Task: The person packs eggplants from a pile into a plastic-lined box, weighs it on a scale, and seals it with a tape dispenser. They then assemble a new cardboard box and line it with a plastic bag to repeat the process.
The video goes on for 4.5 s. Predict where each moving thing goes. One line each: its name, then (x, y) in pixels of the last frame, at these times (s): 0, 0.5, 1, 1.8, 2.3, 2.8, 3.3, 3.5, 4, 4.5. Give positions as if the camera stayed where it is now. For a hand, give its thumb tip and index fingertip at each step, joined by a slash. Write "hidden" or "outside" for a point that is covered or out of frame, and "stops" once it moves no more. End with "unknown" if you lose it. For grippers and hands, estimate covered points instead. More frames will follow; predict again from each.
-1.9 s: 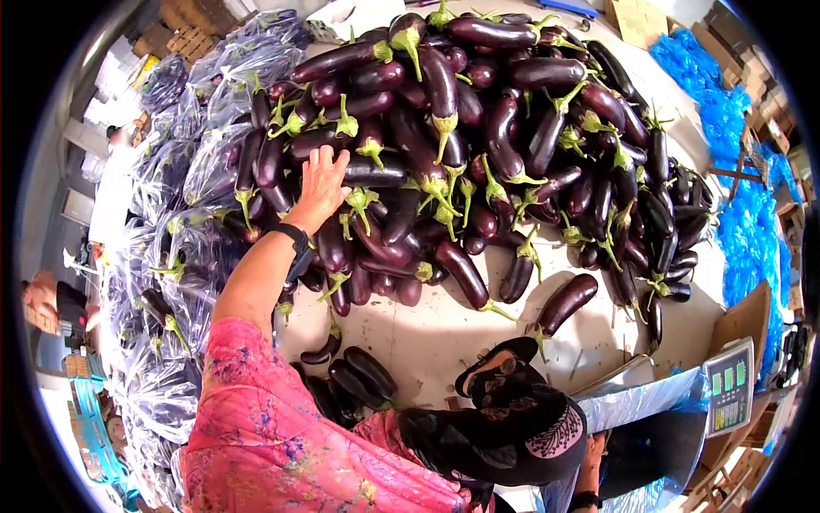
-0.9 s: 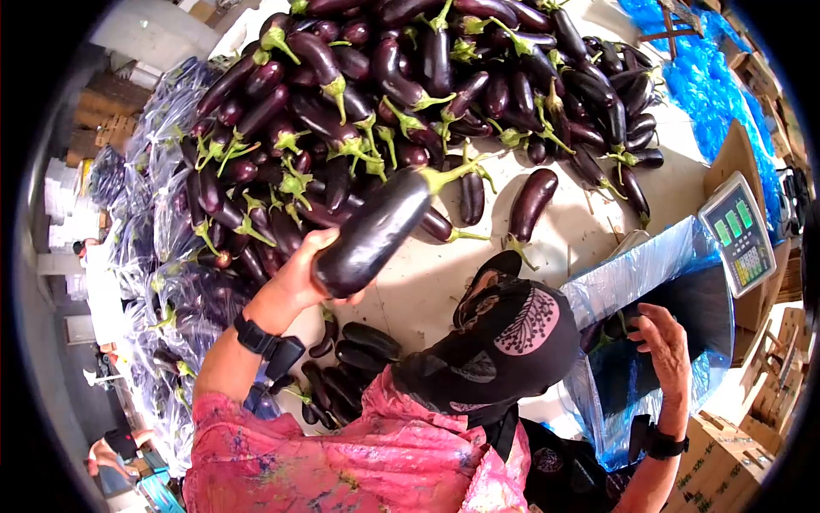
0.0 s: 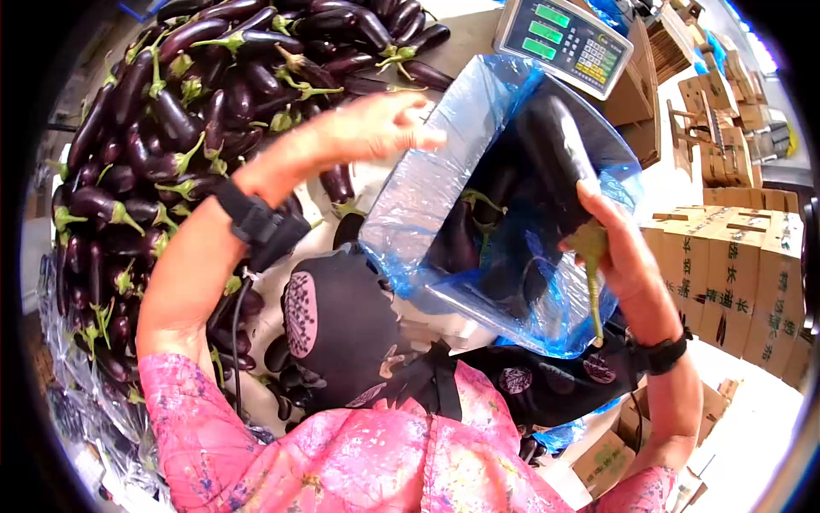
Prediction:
large dark purple eggplant: (557, 160) (524, 186) (516, 183) (500, 181) (500, 181) hidden hidden hidden hidden hidden
small slim purple eggplant: hidden hidden hidden hidden hidden hidden hidden hidden (285, 340) (300, 299)
left hand: (433, 139)/(424, 101) (435, 192)/(441, 188) (430, 190)/(439, 190) (419, 196)/(430, 195) (412, 198)/(424, 195) (411, 202)/(422, 200) (348, 186)/(363, 189) (284, 267)/(286, 254) (286, 354)/(272, 334) (218, 347)/(248, 337)
right hand: (587, 188)/(572, 210) (507, 216)/(542, 215) (501, 196)/(525, 194) (476, 255)/(501, 249) (468, 264)/(474, 246) (461, 277)/(463, 245) (461, 265)/(451, 246) (468, 263)/(456, 251) (468, 254)/(462, 251) (483, 262)/(478, 255)

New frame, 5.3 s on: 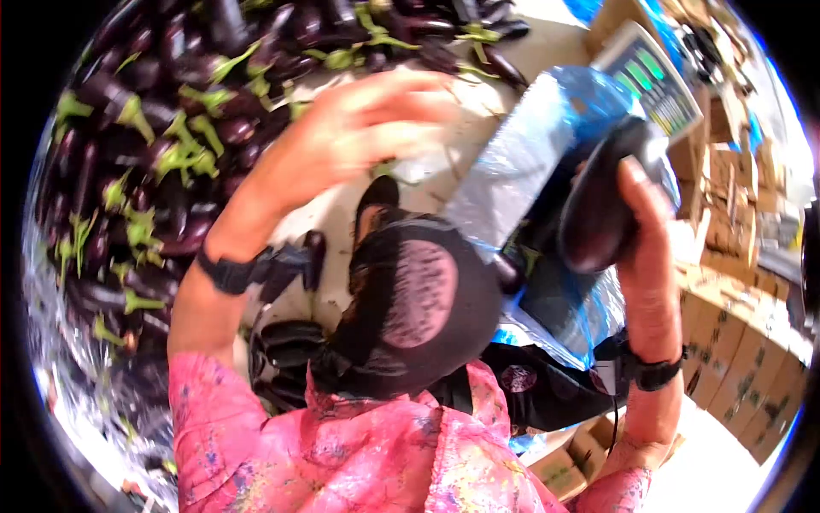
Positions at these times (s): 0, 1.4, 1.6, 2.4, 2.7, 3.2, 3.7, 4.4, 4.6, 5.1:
small slim purple eggplant: (314, 259) (309, 202) (312, 207) (329, 214) stops
plump dark purple eggplant: (606, 199) hidden hidden hidden hidden hidden hidden hidden (498, 250) (498, 250)
dark purple eggplant: (160, 281) (160, 281) (160, 281) (160, 281) (160, 281) (160, 281) (162, 275) (614, 237) (577, 266) (528, 276)
long-stemmed purple eggplant: (104, 295) (104, 295) (104, 295) (104, 295) (104, 295) (104, 295) (104, 295) (104, 295) (104, 295) (125, 285)
left hand: (424, 137)/(445, 87) (311, 222)/(290, 206) (312, 227)/(292, 210) (268, 93)/(262, 81) (270, 102)/(268, 88) (211, 267)/(207, 257) (169, 269)/(166, 279) (172, 253)/(162, 201) (143, 313)/(141, 283) (142, 301)/(128, 275)
right hand: (629, 168)/(608, 158) (514, 238)/(508, 236) (514, 242)/(511, 236) (499, 238)/(508, 245) (494, 239)/(510, 240) (503, 246)/(504, 232) (511, 248)/(514, 237) (666, 169)/(625, 139) (595, 210)/(585, 209) (529, 242)/(537, 246)

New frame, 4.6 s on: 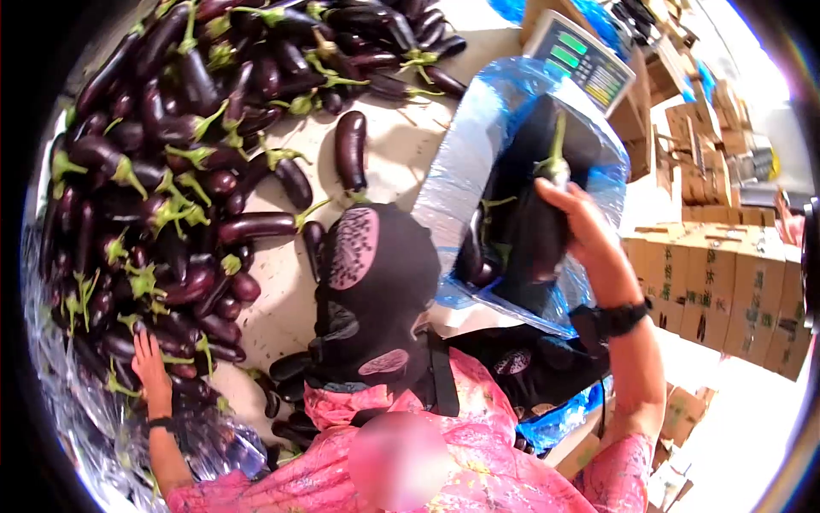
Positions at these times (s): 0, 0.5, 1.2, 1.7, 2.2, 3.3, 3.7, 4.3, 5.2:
dark purple eggplant: (539, 231) (506, 259) stops
long-stemmed purple eggplant: (124, 346) (133, 340) (475, 84) (531, 185) (535, 201) hidden hidden hidden hidden
plump glossy purple eggplant: hidden hidden hidden hidden hidden (175, 329) (182, 328) (209, 289) (516, 182)
left hand: (154, 365)/(149, 337) (152, 352)/(136, 329) (465, 122)/(471, 19) (382, 147)/(387, 131) (307, 236)/(309, 229) (204, 325)/(186, 324) (205, 335)/(173, 337) (199, 355)/(223, 305) (310, 212)/(312, 207)
right hand: (543, 180)/(536, 183) (499, 230)/(510, 235) (571, 154)/(522, 169) (520, 159)/(521, 167) (515, 191)/(552, 175) (534, 210)/(532, 174) (537, 223)/(535, 186) (528, 207)/(526, 190) (500, 173)/(534, 162)

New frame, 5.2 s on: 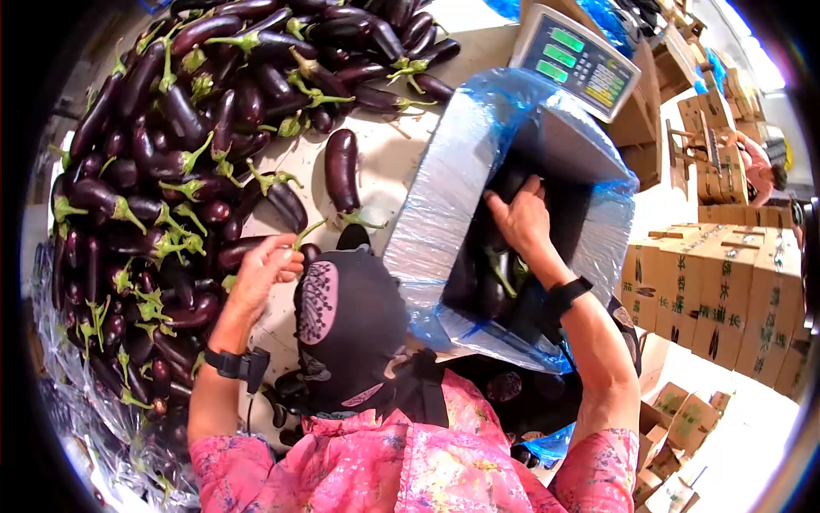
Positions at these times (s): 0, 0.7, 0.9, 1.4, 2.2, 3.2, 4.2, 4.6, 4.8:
long glossy purple eggplant: (220, 314) (220, 314) (220, 314) (240, 307) (207, 254) (512, 219) (475, 232) (479, 226) (483, 225)
left hand: (289, 250)/(295, 240) (269, 337)/(263, 327) (229, 329)/(206, 323) (247, 322)/(221, 317) (195, 261)/(201, 246) (523, 239)/(524, 182) (469, 256)/(501, 231) (480, 270)/(479, 264) (486, 269)/(486, 264)
right hand: (489, 195)/(529, 180) (499, 194)/(522, 161) (501, 188)/(521, 159) (509, 185)/(522, 163) (494, 183)/(508, 164) (504, 183)/(515, 163) (518, 179)/(525, 173) stops

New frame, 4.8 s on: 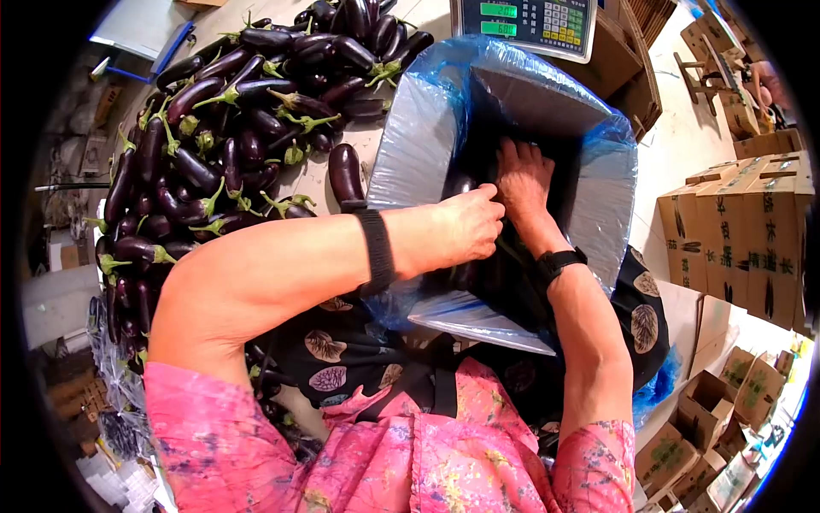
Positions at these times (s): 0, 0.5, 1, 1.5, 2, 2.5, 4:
long glossy purple eggplant: (460, 205) (449, 218) stops
large reddish-purple eggplant: hidden hidden (313, 314) (215, 283) (500, 225) (504, 249) (478, 255)
left hand: (467, 249)/(468, 244) (343, 140)/(369, 94) (324, 324)/(304, 311) (194, 267)/(197, 247) (514, 239)/(496, 153) (513, 242)/(503, 174) (332, 242)/(337, 235)
right hand: (499, 154)/(504, 139) (499, 161)/(505, 142) (508, 196)/(509, 181) (487, 179)/(483, 162) (500, 169)/(489, 145) (524, 163)/(495, 176) (474, 186)/(489, 186)

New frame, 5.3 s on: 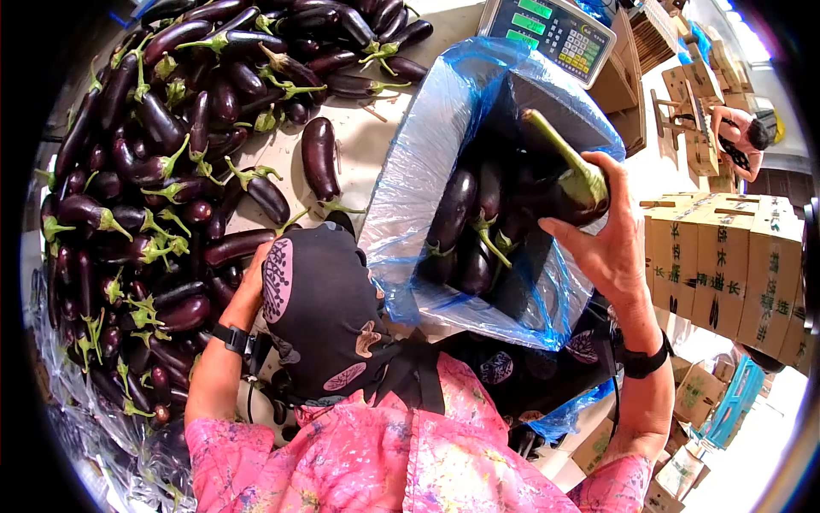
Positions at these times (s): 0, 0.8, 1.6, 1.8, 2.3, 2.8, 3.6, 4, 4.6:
large reddish-purple eggplant: (553, 199) (495, 261) (445, 236) (442, 245) (451, 244) (446, 251) (459, 258) (466, 261) (466, 261)
reddish-purple eggplant: (183, 314) (183, 314) (183, 314) (183, 314) (198, 325) (198, 349) (495, 216) (520, 263) (480, 251)
left hand: (288, 250)/(294, 250) (294, 259)/(299, 258) (286, 303)/(286, 294) (215, 308)/(213, 312) (198, 322)/(194, 317) (169, 349)/(188, 320) (527, 251)/(491, 153) (510, 229)/(529, 214) (491, 203)/(517, 195)
right hand: (552, 223)/(585, 157) (514, 236)/(527, 207) (483, 228)/(480, 176) (479, 229)/(484, 167) (483, 221)/(500, 176) (481, 222)/(495, 179) (581, 166)/(522, 180) (534, 238)/(523, 205) (512, 253)/(527, 203)

